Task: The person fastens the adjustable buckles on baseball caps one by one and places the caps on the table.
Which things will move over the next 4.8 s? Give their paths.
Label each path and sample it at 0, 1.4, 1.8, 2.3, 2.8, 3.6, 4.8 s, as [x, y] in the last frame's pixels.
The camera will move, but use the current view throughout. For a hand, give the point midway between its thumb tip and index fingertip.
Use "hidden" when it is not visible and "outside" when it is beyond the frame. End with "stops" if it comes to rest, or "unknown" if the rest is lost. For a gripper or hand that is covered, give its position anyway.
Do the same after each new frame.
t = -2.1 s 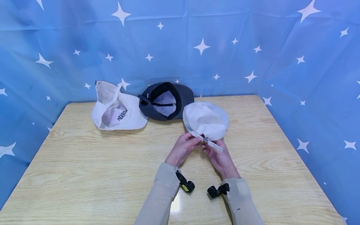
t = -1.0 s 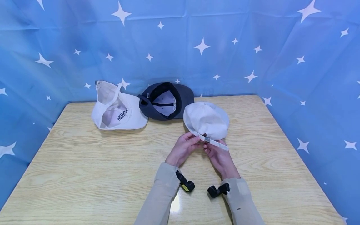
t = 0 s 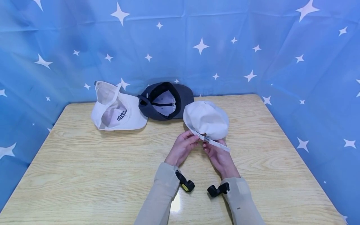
white baseball cap with metal buckle: [206, 120] [205, 122] [205, 122] [205, 122] [205, 122] [207, 120] [218, 120]
left hand: [203, 136] [206, 139] [207, 140] [207, 140] [206, 139] [194, 125] [195, 125]
right hand: [212, 139] [209, 141] [210, 141] [211, 141] [212, 140] [218, 137] [238, 132]

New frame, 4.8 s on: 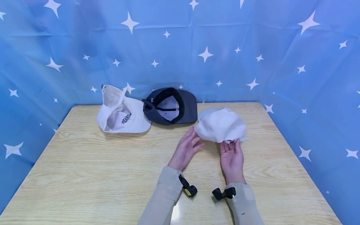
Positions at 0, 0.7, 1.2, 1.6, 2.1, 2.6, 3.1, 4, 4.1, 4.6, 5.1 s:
white baseball cap with metal buckle: [220, 125] [228, 124] stops
left hand: [198, 130] [208, 130] [207, 130] [209, 130] [209, 130] [208, 131] [203, 131] [181, 131] [178, 131] [163, 128] [159, 127]
right hand: [241, 138] [251, 138] [252, 137] [248, 136] [248, 136] [248, 136] [248, 137] [239, 126] [228, 124] [195, 128] [183, 125]

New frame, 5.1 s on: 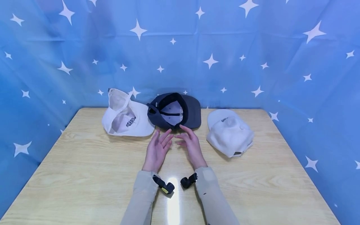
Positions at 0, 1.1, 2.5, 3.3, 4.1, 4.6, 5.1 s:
navy baseball cap: [174, 111] [175, 119] [169, 122] [177, 122] [182, 132] [183, 132] [185, 131]
left hand: [162, 131] [168, 132] [170, 136] [175, 137] [172, 133] [169, 131] [171, 130]
right hand: [186, 130] [186, 136] [196, 136] [209, 128] [209, 132] [208, 132] [210, 130]

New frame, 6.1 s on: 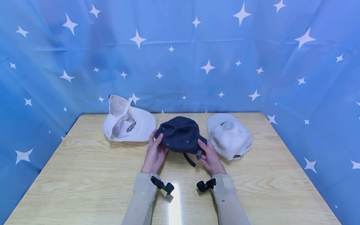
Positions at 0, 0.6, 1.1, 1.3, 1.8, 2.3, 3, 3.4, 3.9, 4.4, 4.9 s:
navy baseball cap: [180, 135] [181, 136] [184, 132] [186, 131] [186, 131] [183, 128] [184, 127] [181, 127] [180, 128] stops
left hand: [163, 132] [161, 133] [168, 135] [175, 140] [181, 148] [167, 143] [184, 155] [179, 149] [176, 148] stops

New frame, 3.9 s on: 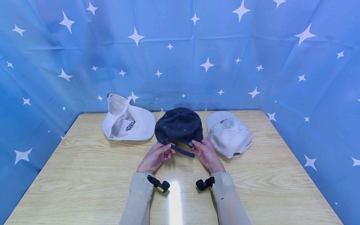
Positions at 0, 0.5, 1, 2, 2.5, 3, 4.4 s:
left hand: [176, 146] [175, 146] [175, 146] [171, 140] [182, 143] stops

